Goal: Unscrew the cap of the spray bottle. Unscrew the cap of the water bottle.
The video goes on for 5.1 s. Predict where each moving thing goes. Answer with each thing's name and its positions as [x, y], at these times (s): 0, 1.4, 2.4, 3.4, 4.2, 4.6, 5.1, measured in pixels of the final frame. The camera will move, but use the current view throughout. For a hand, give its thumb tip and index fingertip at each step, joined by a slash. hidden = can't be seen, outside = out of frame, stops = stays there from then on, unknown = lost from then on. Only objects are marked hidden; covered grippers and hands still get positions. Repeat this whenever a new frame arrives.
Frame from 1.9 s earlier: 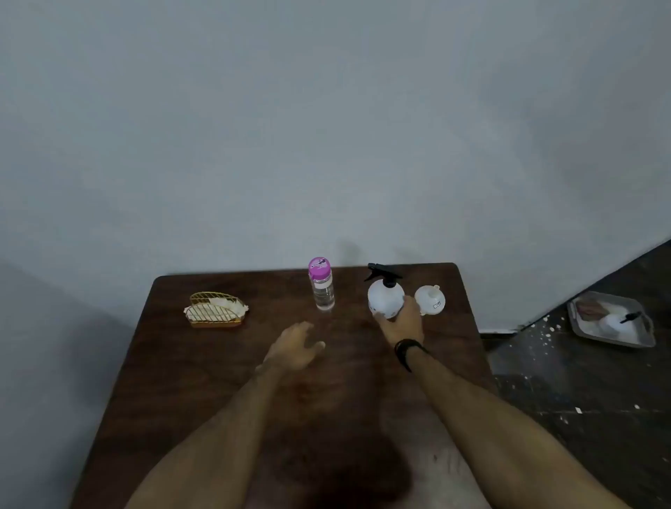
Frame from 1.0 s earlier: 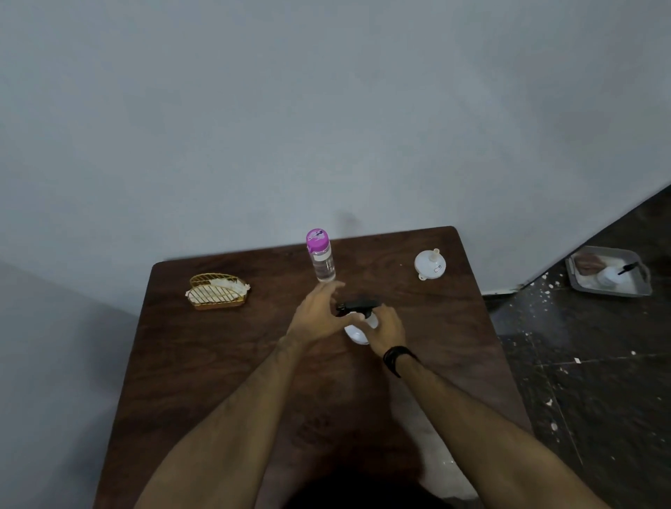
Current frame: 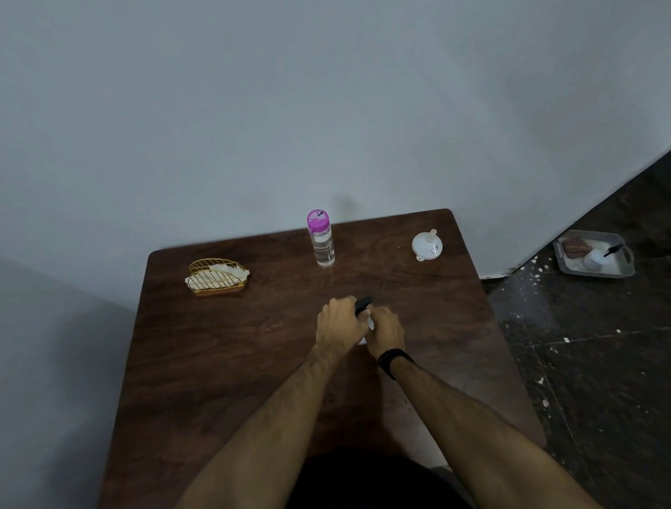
white spray bottle body: [366, 330] [354, 312] [349, 319] [365, 308] [384, 303] stops
black spray trigger cap with tube: [362, 305] hidden [332, 278] [270, 311] [262, 308] stops
clear water bottle: [323, 246] [323, 246] [323, 246] [323, 246] [323, 246] [326, 248] [334, 305]
purple bottle cap: [318, 220] [318, 220] [318, 220] [318, 220] [318, 220] [323, 225] [330, 287]
left hand: [365, 309]/[355, 315] [340, 305]/[340, 291] [347, 296]/[329, 271] [276, 318]/[266, 324] [297, 269]/[277, 254] [329, 238]/[327, 217] [339, 301]/[337, 274]
right hand: [368, 317]/[364, 323] [349, 309]/[342, 303] [341, 314]/[348, 299] [360, 311]/[367, 297] [347, 278]/[365, 254] [320, 270]/[341, 238] [317, 304]/[325, 285]

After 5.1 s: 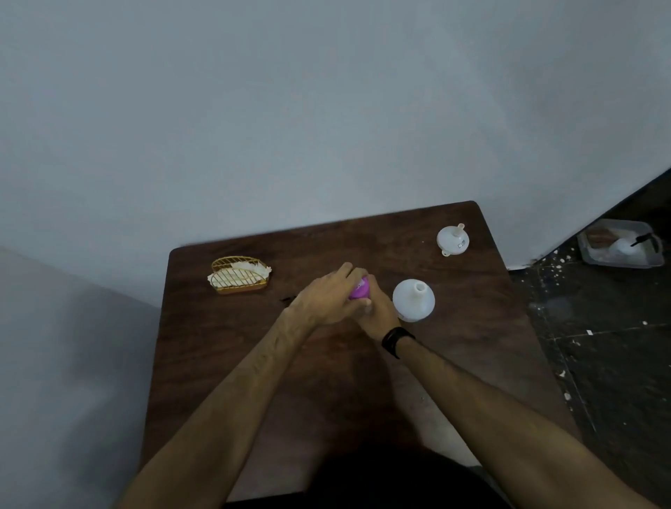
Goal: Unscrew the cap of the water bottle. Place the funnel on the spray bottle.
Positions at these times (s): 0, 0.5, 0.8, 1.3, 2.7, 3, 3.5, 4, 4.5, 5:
clear water bottle: [361, 304] [356, 313] [349, 322] [360, 313] [355, 307] [369, 310] [367, 309] stops
purple bottle cap: [360, 288] [351, 295] [346, 302] [359, 303] [335, 293] [319, 334] [315, 342] stops
left hand: [370, 302]/[366, 274] [368, 296]/[337, 288] [372, 310]/[334, 291] [358, 326]/[373, 275] [349, 301]/[331, 290] [328, 345]/[315, 326] [319, 358]/[308, 324] [342, 341]/[326, 308] [401, 362]/[391, 349] [426, 324]/[399, 293]
right hand: [344, 304]/[352, 285] [341, 315]/[344, 297] [336, 324]/[339, 302] [343, 319]/[355, 288] [339, 320]/[350, 295] [352, 325]/[366, 299] [352, 325]/[365, 299] [363, 319]/[381, 303] [457, 256]/[465, 254] [450, 245]/[454, 221]

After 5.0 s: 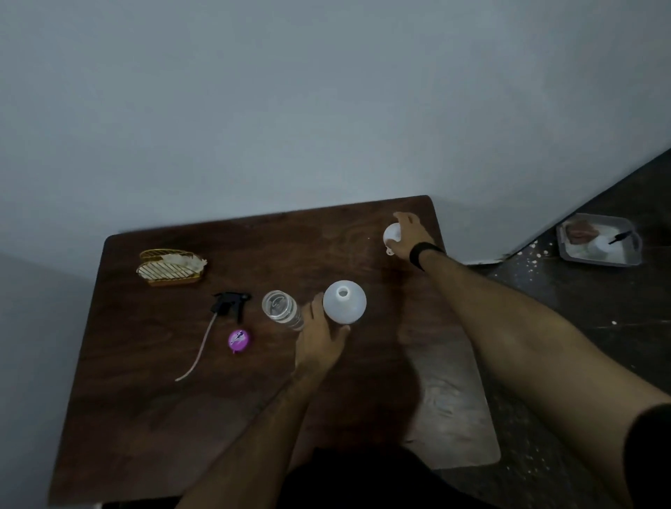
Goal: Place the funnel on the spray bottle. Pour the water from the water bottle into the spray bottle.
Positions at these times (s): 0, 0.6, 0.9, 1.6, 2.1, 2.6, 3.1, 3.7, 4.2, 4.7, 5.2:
white spray bottle body: [344, 302] [345, 303] [344, 303] [340, 313] [341, 317] [341, 322] [342, 326] [329, 335] [317, 340] [311, 339] [311, 339]
clear water bottle: [284, 311] [284, 311] [284, 311] [284, 311] [284, 311] [284, 311] [284, 311] [283, 307] [289, 307] [265, 334] [286, 333]
white plastic funnel: [393, 236] [374, 250] [378, 250] [339, 267] [339, 276] [342, 282] [346, 290] [309, 307] stops
left hand: [347, 330]/[324, 296] [347, 317]/[326, 288] [352, 313]/[328, 281] [332, 270]/[322, 248] [327, 283]/[328, 257] [328, 289]/[332, 272] [334, 297]/[330, 280] [296, 313]/[261, 291] [297, 320]/[283, 301] [269, 338]/[254, 316] [289, 339]/[274, 308]
right hand: [388, 244]/[397, 218] [388, 255]/[390, 254] [383, 266]/[379, 262] [337, 286]/[342, 271] [337, 292]/[343, 275] [340, 300]/[347, 278] [341, 308]/[347, 286] [339, 320]/[344, 297] [327, 325]/[333, 304] [338, 339]/[345, 306] [280, 357]/[291, 319]

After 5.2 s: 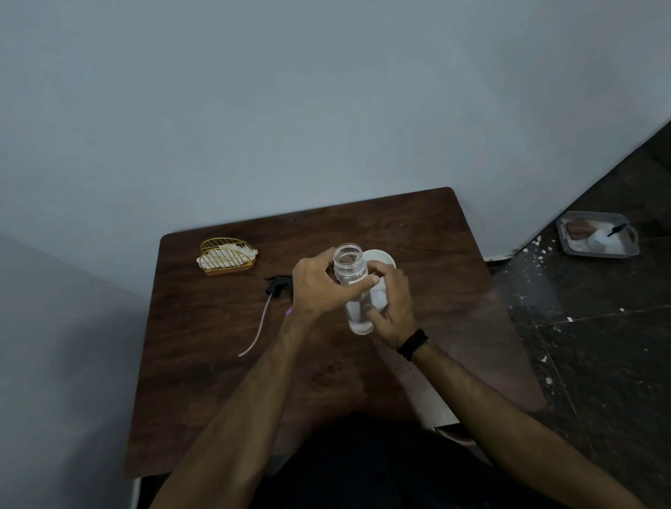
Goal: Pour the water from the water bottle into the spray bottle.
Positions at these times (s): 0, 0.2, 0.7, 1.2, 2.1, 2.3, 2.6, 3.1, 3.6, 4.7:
white spray bottle body: [377, 296] [377, 296] [377, 296] [377, 296] [362, 297] stops
clear water bottle: [354, 290] [373, 289] [417, 278] [422, 272] [424, 266] [423, 266] [425, 263] [425, 262] [429, 261] [431, 257]
left hand: [375, 274]/[356, 255] [397, 281]/[378, 259] [368, 310]/[348, 275] [385, 290]/[372, 283] [361, 290]/[356, 289] stops
right hand: [363, 297]/[367, 268] [355, 296]/[374, 258] [402, 287]/[408, 258] [406, 281]/[404, 250] [411, 280]/[393, 245] [410, 281]/[392, 245] [408, 277]/[392, 243] [407, 279]/[392, 245] [412, 276]/[396, 243] [415, 272]/[397, 241]

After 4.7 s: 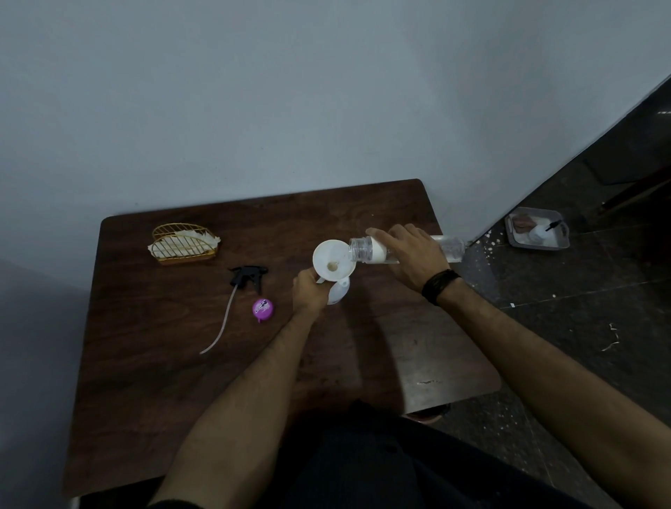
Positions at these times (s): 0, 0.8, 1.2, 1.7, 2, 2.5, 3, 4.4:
clear water bottle: [406, 250] [406, 248] [408, 247] [407, 244] [407, 243] [407, 243] [405, 239] [387, 223]
right hand: [392, 265]/[375, 232] [391, 261]/[375, 230] [390, 259]/[374, 230] [394, 256]/[374, 228] [392, 256]/[372, 228] [394, 255]/[372, 228] [393, 250]/[370, 226] [370, 236]/[347, 226]

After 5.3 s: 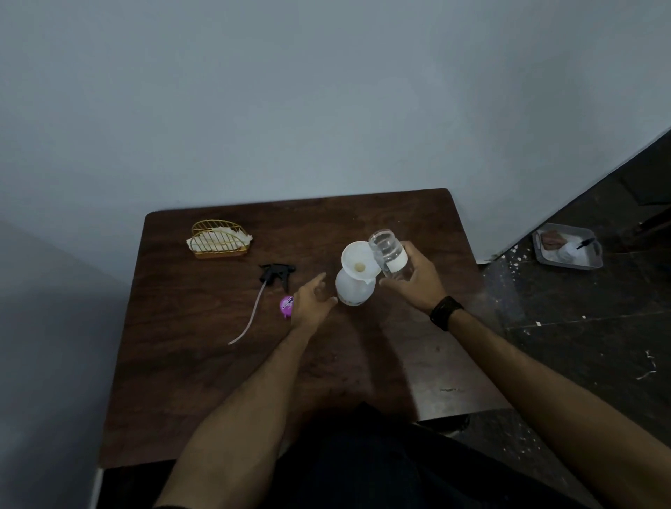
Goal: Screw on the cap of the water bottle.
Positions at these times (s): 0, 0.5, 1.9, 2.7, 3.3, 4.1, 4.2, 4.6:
clear water bottle: [391, 257] [352, 313] [310, 303] stops
purple bottle cap: [287, 305] [294, 307] [296, 286] [308, 281] stops
left hand: [337, 302]/[323, 276] [305, 324]/[296, 290] [303, 293]/[306, 274] [324, 286]/[301, 272] [335, 287]/[321, 283] [312, 291]/[304, 271] [306, 299]/[313, 272] [312, 293]/[309, 270]
right hand: [380, 280]/[387, 254] [341, 336]/[347, 304] [294, 317]/[305, 290] [298, 318]/[306, 291] [300, 316]/[309, 295] [295, 317]/[302, 286] stops

